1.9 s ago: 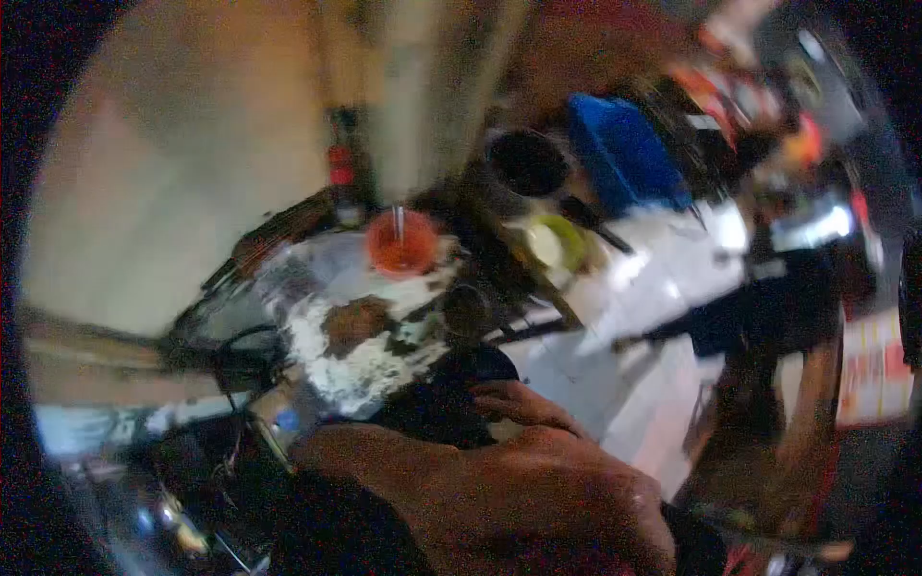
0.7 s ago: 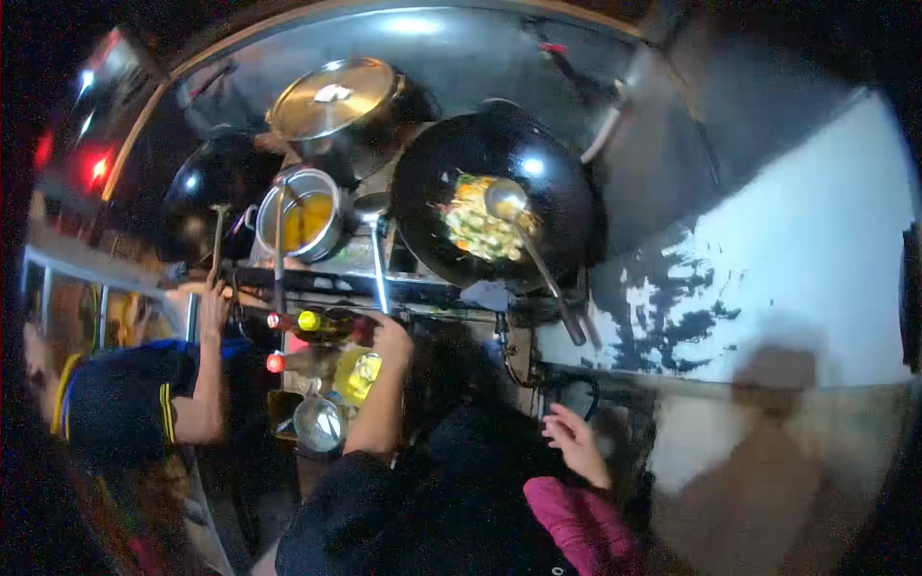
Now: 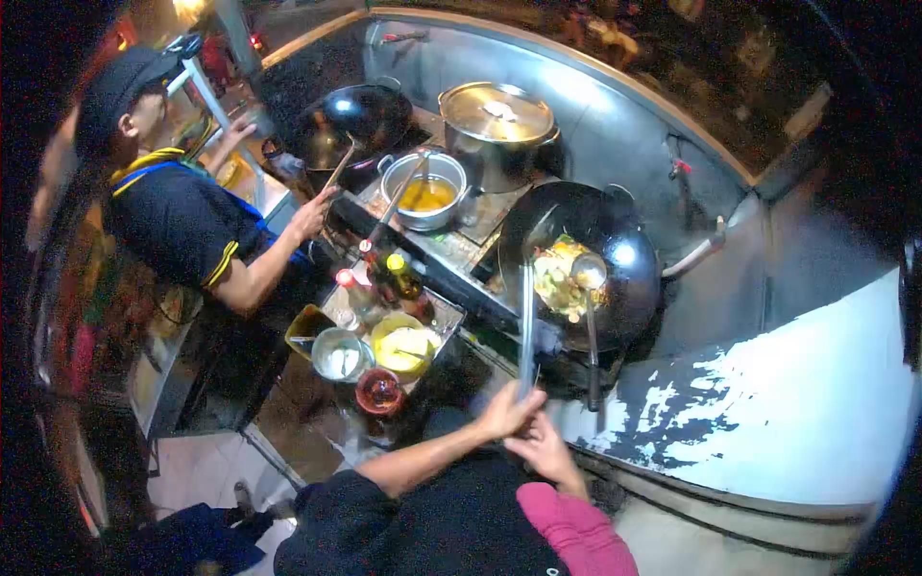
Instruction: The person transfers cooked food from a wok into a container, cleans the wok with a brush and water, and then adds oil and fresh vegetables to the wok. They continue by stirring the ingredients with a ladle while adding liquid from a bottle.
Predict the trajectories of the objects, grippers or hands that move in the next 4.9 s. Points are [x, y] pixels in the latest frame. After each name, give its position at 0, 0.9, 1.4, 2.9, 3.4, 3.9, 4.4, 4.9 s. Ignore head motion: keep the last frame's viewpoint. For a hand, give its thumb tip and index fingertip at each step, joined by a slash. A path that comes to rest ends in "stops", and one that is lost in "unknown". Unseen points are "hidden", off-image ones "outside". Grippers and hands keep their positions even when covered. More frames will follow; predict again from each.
steel ladle with dark grip: [592, 324] [575, 303] [541, 263] [540, 289] [543, 288] [572, 309] [592, 323] [488, 336]
long steel wok spatula: [527, 317] [646, 336] [606, 283] [600, 272] [593, 313] [596, 328] [539, 388] [539, 388]
stir-fried mixed vegetables: [565, 281] [565, 281] [579, 260] [566, 250] [569, 245] [579, 259] [540, 281] [352, 369]
left hand: [540, 395]/[536, 394] [578, 349]/[571, 366] [519, 314]/[510, 317] [527, 315]/[519, 329] [526, 319]/[525, 330] [592, 345]/[593, 363] [480, 442]/[482, 456] [398, 489]/[412, 492]
right hand: [510, 440]/[528, 406] [688, 340]/[685, 341] [647, 302]/[650, 301] [601, 352]/[614, 331] [600, 369]/[611, 357] [577, 344]/[564, 353] [604, 411]/[589, 396] [533, 480]/[521, 455]

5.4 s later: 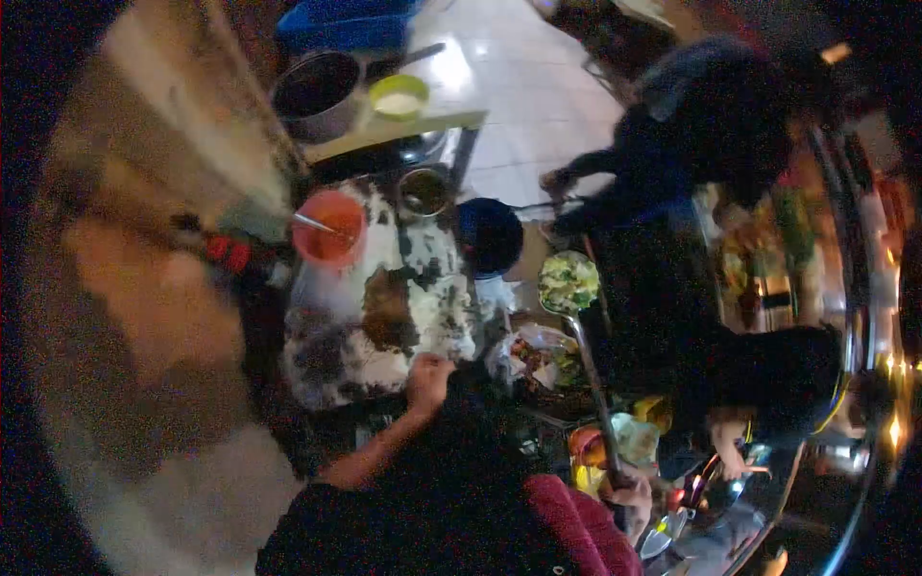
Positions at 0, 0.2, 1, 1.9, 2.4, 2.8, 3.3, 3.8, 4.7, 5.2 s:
steel ladle with dark grip: [591, 367] [551, 343] [518, 367] [483, 361] [491, 350] [557, 363] [668, 459] outside outside outside
clear plastic food container: hidden hidden [416, 297] [433, 309] [434, 302] [435, 292] [435, 292] hidden hidden hidden
stir-fried mixed vegetables: [569, 281] [504, 260] [441, 291] [424, 313] [432, 302] outside outside outside outside outside
left hand: [450, 371]/[444, 373] [365, 376]/[357, 382] [406, 321]/[396, 317] [406, 303]/[404, 295] [406, 301]/[402, 294] [423, 330]/[422, 330] [556, 514]/[564, 512] outside [559, 572]/[561, 566] [567, 571]/[570, 564]
right hand: [615, 489]/[609, 469] [611, 458]/[603, 436] [588, 461]/[587, 420] [525, 450]/[524, 418] [528, 447]/[535, 415] [580, 467]/[563, 439] outside/[569, 546] outside/[587, 575] outside outside

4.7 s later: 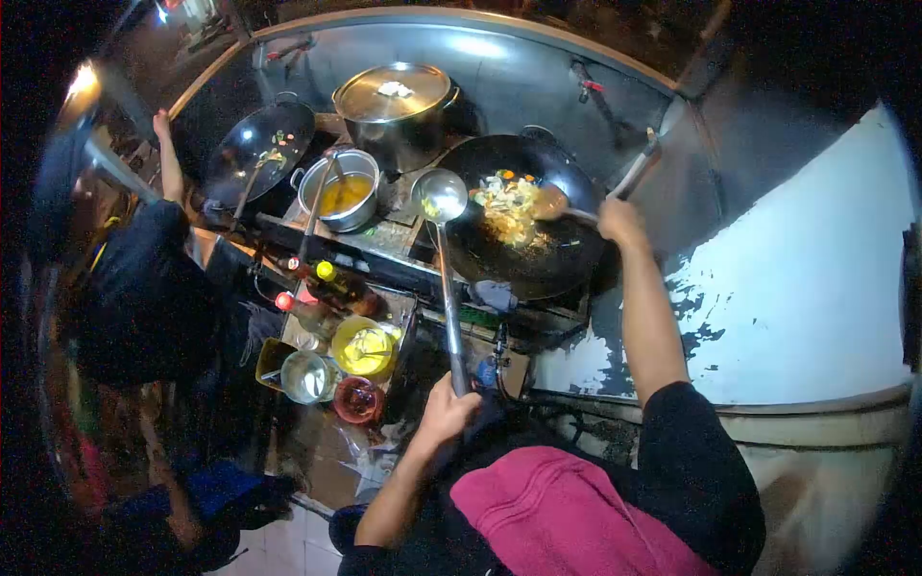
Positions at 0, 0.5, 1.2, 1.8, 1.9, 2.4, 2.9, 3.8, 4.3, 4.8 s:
steel ladle with dark grip: [447, 274] [439, 275] [476, 251] [490, 250] [489, 251] [491, 241] [452, 233] [472, 245] [487, 239] [485, 243]
long steel wok spatula: [575, 212] [557, 264] [532, 218] [538, 230] [540, 227] [573, 207] [530, 233] [527, 206] [546, 210] [577, 202]
stir-fried mixed vegetables: [509, 206] [503, 215] [508, 178] [496, 209] [495, 209] [499, 194] [459, 178] [480, 200] [497, 196] [492, 205]
left hand: [476, 395]/[469, 386] [467, 393]/[458, 388] [493, 332]/[491, 344] [499, 310]/[497, 322] [498, 314]/[498, 326] [490, 307]/[490, 321] [462, 308]/[457, 321] [477, 323]/[476, 339] [488, 300]/[487, 312] [484, 311]/[479, 322]
right hand: [610, 226]/[609, 219] [598, 268]/[596, 265] [550, 255]/[555, 246] [571, 295]/[573, 276] [575, 295]/[577, 276] [601, 271]/[610, 252] [560, 253]/[562, 253] [542, 243]/[546, 235] [579, 260]/[581, 245] [607, 238]/[608, 228]

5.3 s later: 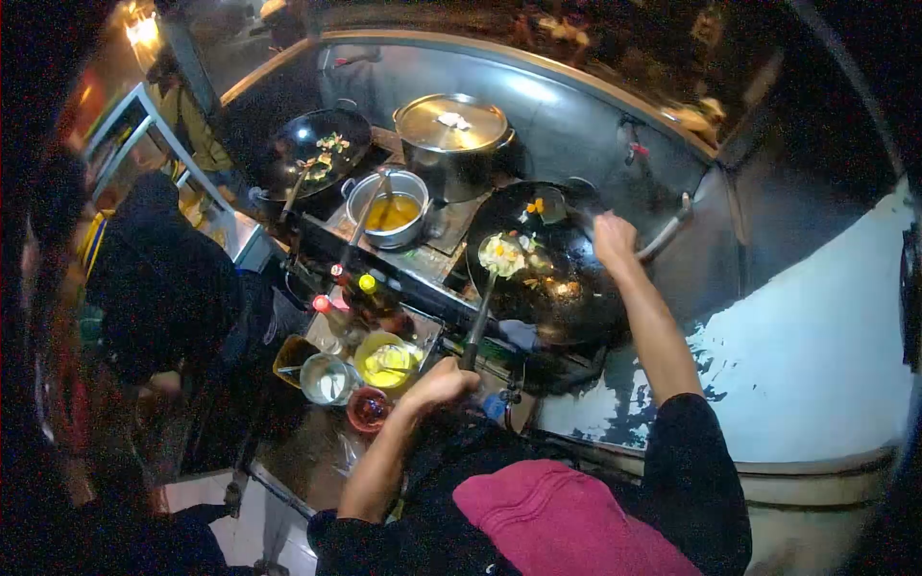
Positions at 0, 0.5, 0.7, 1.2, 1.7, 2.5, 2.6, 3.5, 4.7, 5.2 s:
steel ladle with dark grip: [486, 300] [472, 309] [476, 313] [477, 305] [480, 302] [497, 284] [499, 282] [499, 275] [511, 275] [521, 274]
long steel wok spatula: [573, 213] [565, 256] [600, 275] [562, 283] [570, 281] [567, 247] [568, 249] [586, 315] [581, 263] [603, 287]
stir-fried mixed vegetables: [501, 255] [482, 265] [490, 265] [494, 262] [496, 259] [511, 246] [513, 244] [516, 237] [525, 239] [533, 239]
left hand: [477, 380]/[469, 387] [468, 382]/[457, 393] [467, 383]/[459, 393] [460, 379]/[458, 385] [465, 379]/[458, 388] [486, 354]/[478, 365] [490, 349]/[481, 360] [487, 340]/[478, 352] [499, 342]/[491, 349] [508, 340]/[502, 349]
right hand: [604, 231]/[603, 232] [600, 265]/[599, 264] [637, 267]/[642, 268] [594, 291]/[595, 294] [606, 306]/[602, 303] [589, 281]/[592, 272] [596, 289]/[601, 278] [618, 328]/[618, 326] [597, 339]/[602, 325] [614, 338]/[619, 329]

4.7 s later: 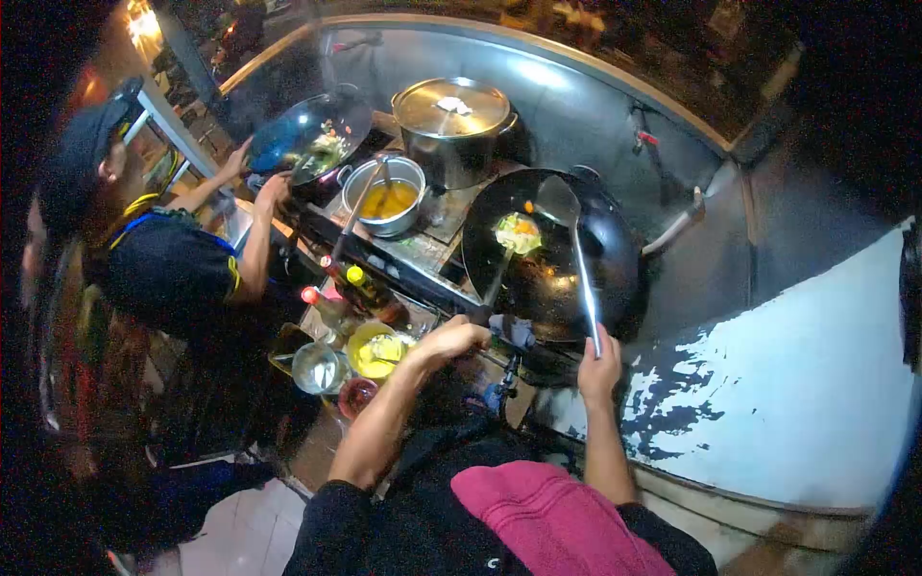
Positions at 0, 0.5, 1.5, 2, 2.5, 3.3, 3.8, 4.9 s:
steel ladle with dark grip: [501, 271] [512, 270] [497, 246] [501, 263] [515, 259] [536, 289] [529, 334] [315, 497]
long steel wok spatula: [579, 259] [602, 285] [551, 278] [578, 225] [592, 259] [562, 299] [555, 336] hidden
stir-fried mixed vegetables: [517, 233] [526, 233] [523, 199] [522, 224] [533, 224] [531, 241] [498, 290] [266, 526]
left hand: [485, 341]/[478, 348] [495, 339]/[489, 348] [476, 312]/[472, 327] [482, 328]/[476, 340] [502, 320]/[497, 332] [556, 338]/[552, 349] [539, 381]/[533, 409] [388, 535]/[402, 536]
right hand: [592, 341]/[599, 326] [611, 340]/[618, 330] [578, 304]/[578, 304] [588, 275]/[596, 268] [603, 335]/[613, 321] [547, 320]/[533, 320] [554, 348]/[541, 351] [380, 486]/[366, 471]

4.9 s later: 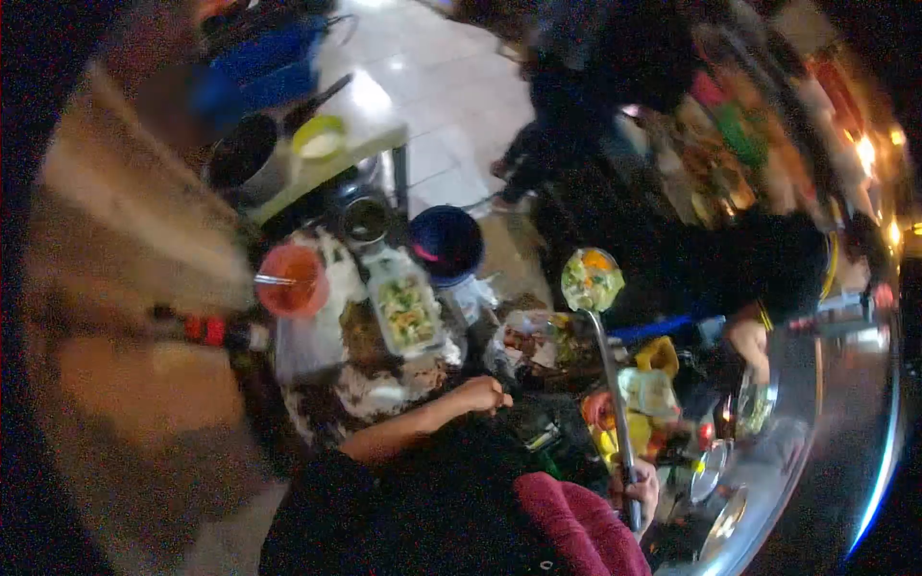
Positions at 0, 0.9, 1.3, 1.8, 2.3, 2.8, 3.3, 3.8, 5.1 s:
steel ladle with dark grip: [611, 382] [457, 359] [458, 347] [463, 343] [474, 352] [471, 377] [462, 348] [468, 342] [571, 258]
clear plastic food container: [405, 310] [402, 315] [401, 315] [403, 316] [401, 320] [400, 313] [402, 312] [404, 309] [400, 121]
stir-fried mixed vegetables: [591, 278] [396, 331] [395, 329] [405, 314] [402, 318] [400, 307] [405, 312] [406, 311] [400, 121]
left hand: [511, 401]/[498, 409] [404, 355]/[418, 358] [402, 350]/[411, 353] [405, 351]/[407, 349] [408, 355]/[407, 352] [407, 354]/[406, 350] [407, 350]/[407, 348] [405, 335]/[408, 339] [386, 140]/[391, 146]
right hand: [628, 486]/[625, 462] [527, 426]/[522, 395] [520, 424]/[515, 392] [531, 423]/[526, 393] [551, 435]/[543, 409] [556, 449]/[548, 420] [529, 422]/[526, 396] [533, 429]/[533, 407] [594, 339]/[585, 339]

